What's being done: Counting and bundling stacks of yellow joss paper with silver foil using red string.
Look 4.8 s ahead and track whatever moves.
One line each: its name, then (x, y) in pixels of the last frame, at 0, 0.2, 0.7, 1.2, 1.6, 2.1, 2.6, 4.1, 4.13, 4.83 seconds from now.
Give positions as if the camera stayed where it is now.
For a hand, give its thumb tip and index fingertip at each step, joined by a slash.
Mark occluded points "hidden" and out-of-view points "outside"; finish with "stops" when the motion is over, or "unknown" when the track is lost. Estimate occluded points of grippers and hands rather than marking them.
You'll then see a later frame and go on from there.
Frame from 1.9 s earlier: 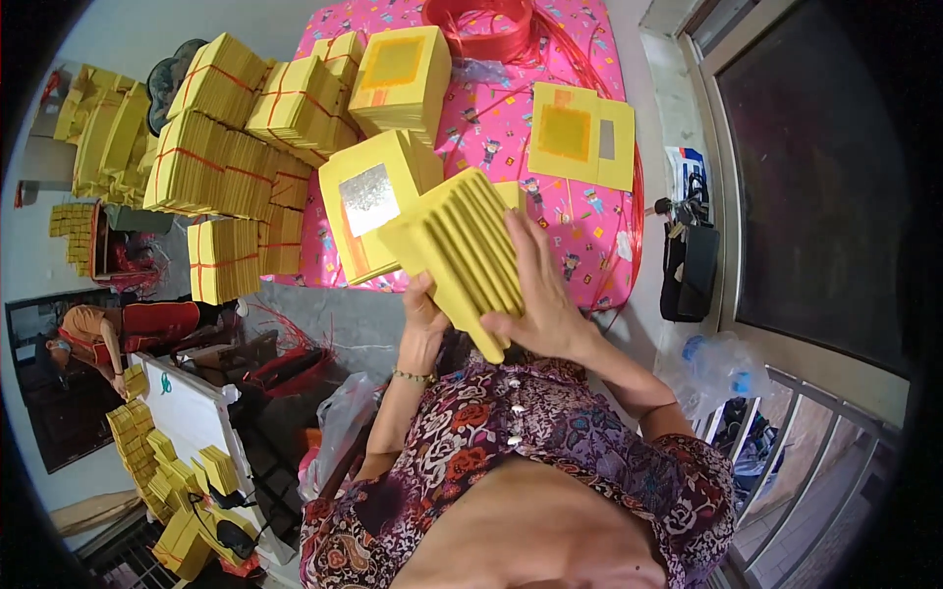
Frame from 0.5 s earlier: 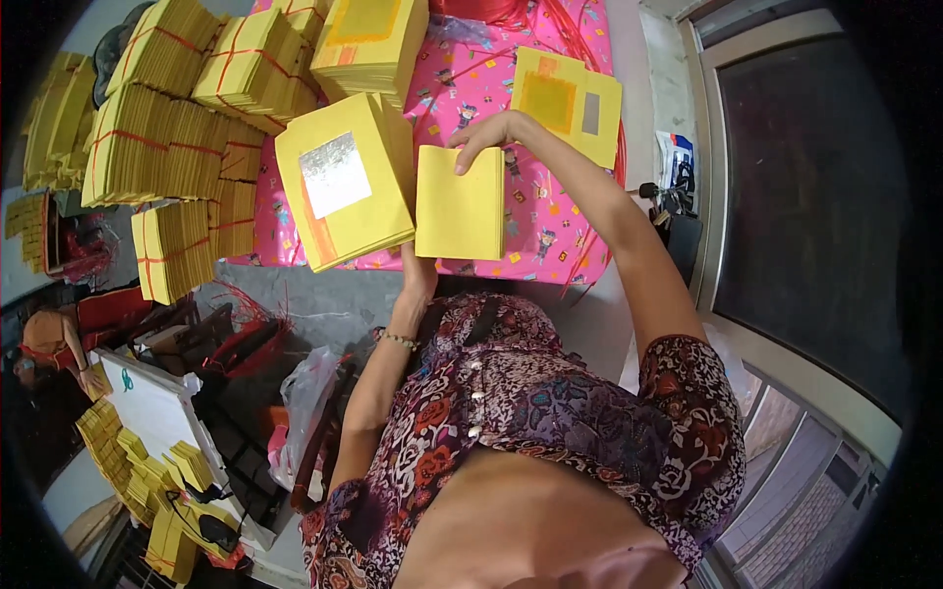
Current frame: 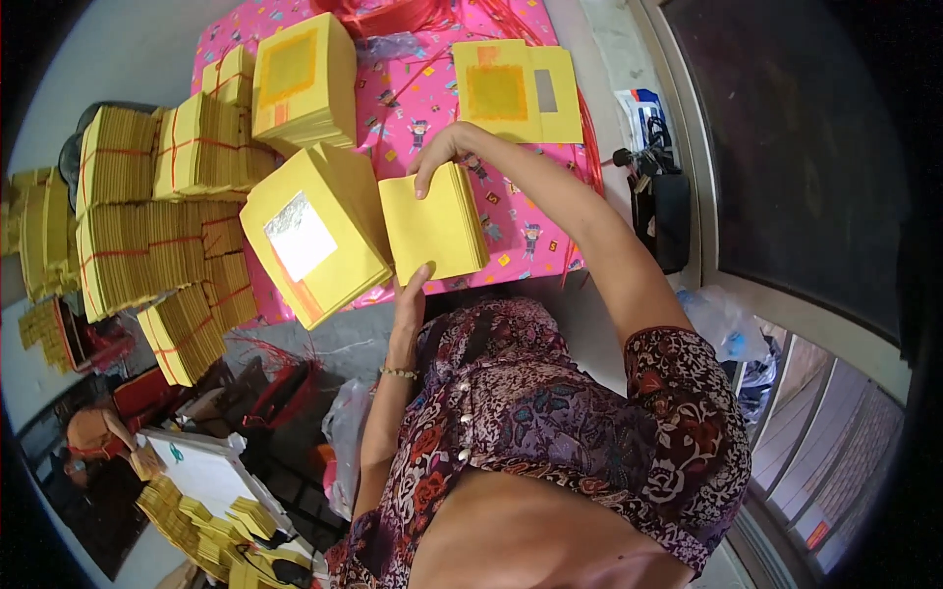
stack of folded yellow joss paper: (432, 224) (441, 220) (454, 214) (447, 226) (452, 224) (452, 216) (453, 213) (471, 232) (471, 232) (478, 220)
left hand: (419, 267)/(418, 249) (440, 256)/(431, 243) (450, 255)/(437, 239) (415, 250)/(430, 237) (423, 235)/(437, 225) (421, 206)/(434, 199) (423, 192)/(436, 187) (467, 135)/(457, 142) (467, 135)/(461, 147) (507, 154)/(501, 177)
right hand: (420, 200)/(415, 200) (433, 200)/(427, 195) (482, 237)/(502, 178) (478, 249)/(494, 202) (487, 243)/(495, 196) (499, 191)/(483, 181) (509, 166)/(491, 156) (526, 267)/(492, 270) (525, 263)/(489, 266) (526, 242)/(499, 227)

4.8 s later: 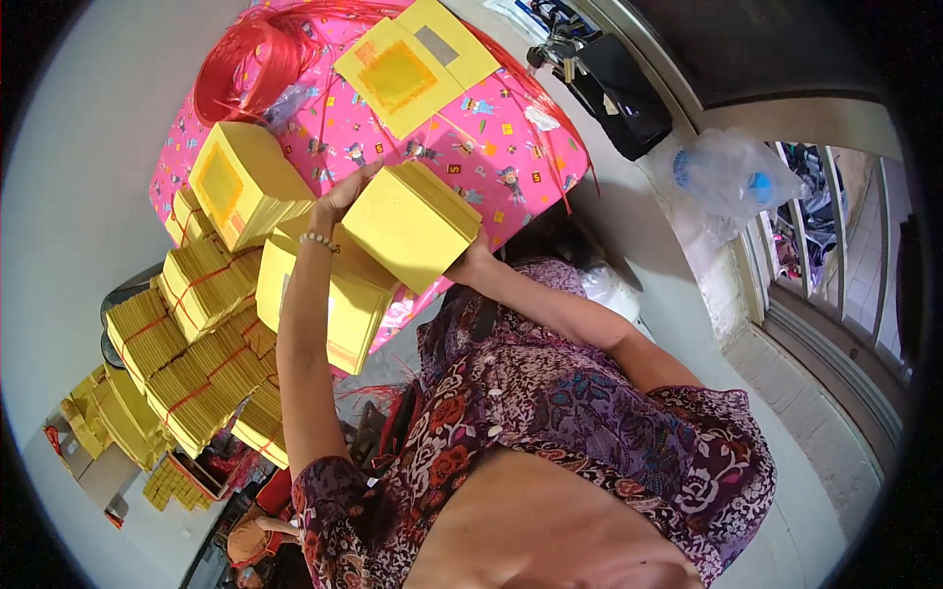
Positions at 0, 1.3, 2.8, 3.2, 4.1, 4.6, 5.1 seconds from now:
stack of folded yellow joss paper: (413, 224) (415, 219) (407, 246) (407, 246) (407, 246) (399, 246) (401, 235)
red plastic string: hidden hidden (488, 293) (357, 238) (357, 314) (381, 279) (387, 257)
left hand: (383, 162)/(402, 178) (396, 170)/(410, 166) (467, 231)/(505, 242) (247, 252)/(259, 231) (318, 341)/(312, 330) (351, 302)/(341, 294) (348, 278)/(355, 265)
right hand: (469, 214)/(433, 219) (474, 208)/(425, 216) (498, 364)/(524, 366) (521, 267)/(531, 267) (370, 282)/(374, 280) (395, 253)/(407, 247) (403, 219)/(412, 230)

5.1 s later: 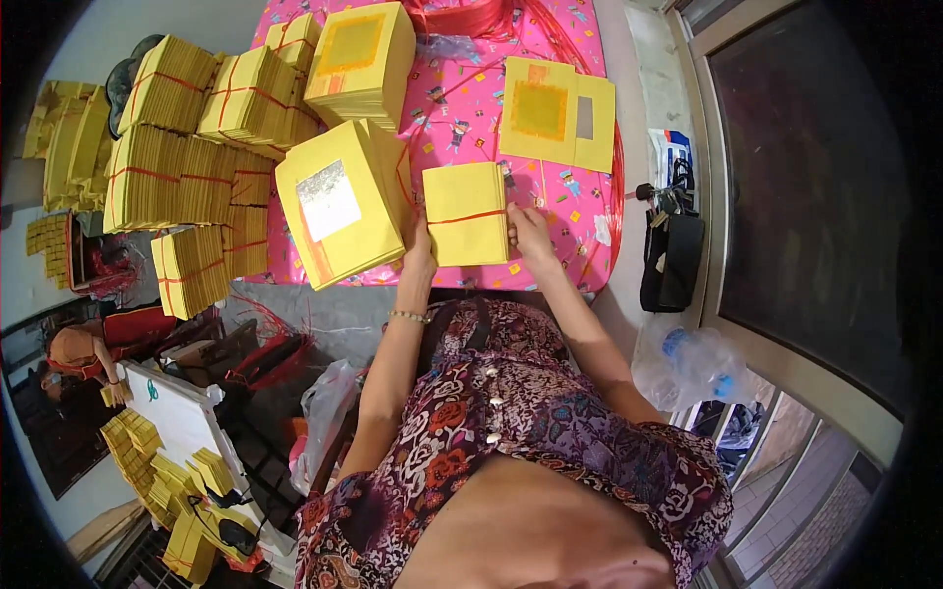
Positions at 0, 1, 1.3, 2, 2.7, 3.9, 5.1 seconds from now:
stack of folded yellow joss paper: (466, 214) (461, 204) (468, 217) (484, 217) (512, 208) (536, 182) (541, 185)
red plastic string: (467, 218) (462, 202) (470, 222) (483, 247) (568, 135) (540, 126) (580, 158)
left hand: (422, 204)/(428, 201) (430, 178)/(440, 173) (438, 187)/(451, 181) (453, 177)/(468, 171) (452, 153)/(471, 152) (507, 189)/(514, 182) (562, 170)/(563, 174)
right hand: (509, 204)/(505, 217) (508, 188)/(506, 194) (518, 191)/(510, 198) (540, 183)/(534, 188) (556, 150)/(553, 153) (556, 158)/(552, 162) (527, 220)/(592, 171)

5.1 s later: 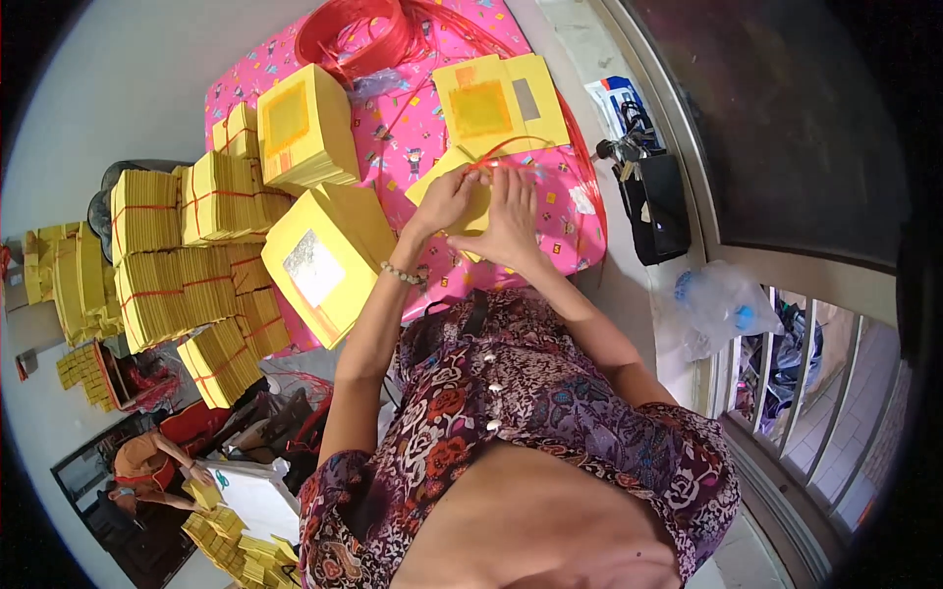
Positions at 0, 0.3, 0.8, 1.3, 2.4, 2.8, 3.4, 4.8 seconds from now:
red plastic string: (488, 156) (480, 159) (479, 165) (479, 176) (468, 172) (469, 183) (463, 186) (462, 197)
left hand: (475, 174)/(481, 176) (468, 173)/(470, 172) (468, 173)/(470, 171) (468, 182)/(474, 174) (459, 172)/(464, 176) (456, 182)/(464, 175) (439, 205)/(440, 199) (416, 151)/(411, 157)
right hand: (459, 234)/(503, 163) (452, 232)/(494, 160) (454, 224)/(493, 163) (449, 217)/(496, 166) (464, 223)/(490, 161) (463, 166)/(466, 168) (480, 166)/(486, 169) (498, 235)/(498, 232)

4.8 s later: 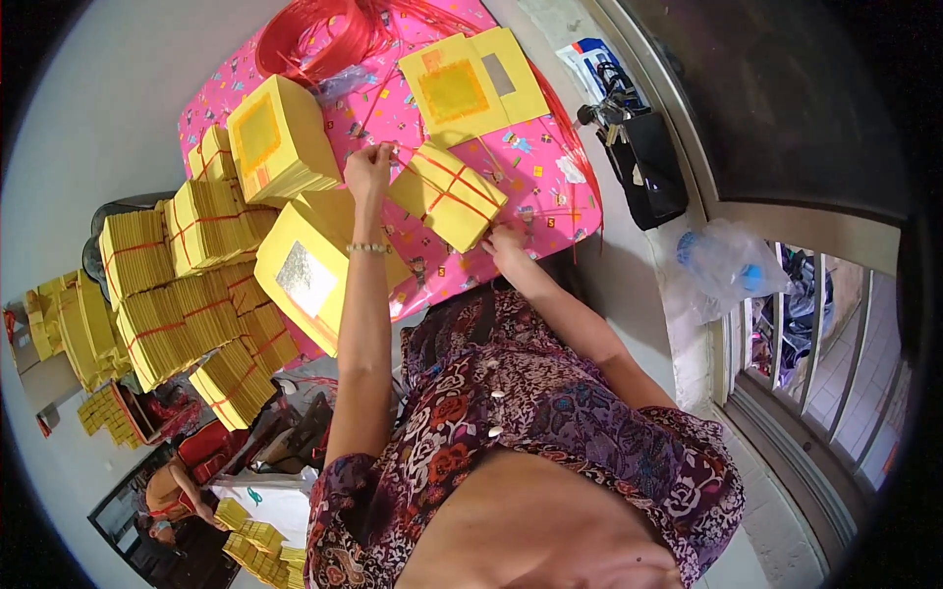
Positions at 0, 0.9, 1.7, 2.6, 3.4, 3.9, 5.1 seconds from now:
stack of folded yellow joss paper: (448, 196) (459, 180) (452, 173) stops
red plastic string: (446, 187) (450, 204) (437, 181) (420, 190) (439, 167) (446, 134) (465, 140)
left hand: (391, 147)/(387, 154) (405, 198)/(411, 197) (369, 200)/(377, 190) (458, 181)/(458, 174) (457, 165)/(463, 162) (454, 132)/(453, 144) (473, 148)/(464, 148)
right hand: (490, 221)/(490, 217) (525, 154)/(520, 154) (494, 152)/(494, 153) (470, 172)/(463, 167) (449, 154)/(443, 149) (465, 147)/(466, 136) (479, 141)/(477, 148)

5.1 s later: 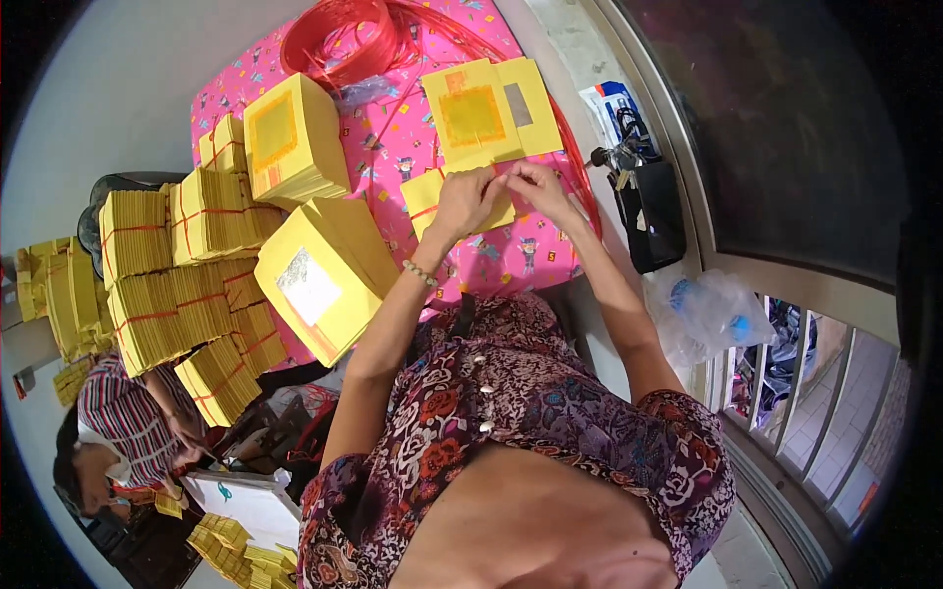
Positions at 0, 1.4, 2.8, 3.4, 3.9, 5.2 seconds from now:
red plastic string: (494, 177) (492, 175) (496, 173) (500, 174) (498, 186) (452, 190)
left hand: (502, 186)/(492, 185) (485, 172)/(490, 172) (491, 174)/(501, 172) (501, 178)/(500, 176) (484, 190)/(484, 186) (443, 222)/(410, 200)
right hand: (507, 179)/(504, 186) (510, 174)/(510, 178) (507, 181)/(507, 182) (510, 170)/(504, 169) (523, 172)/(523, 174) (491, 219)/(498, 186)

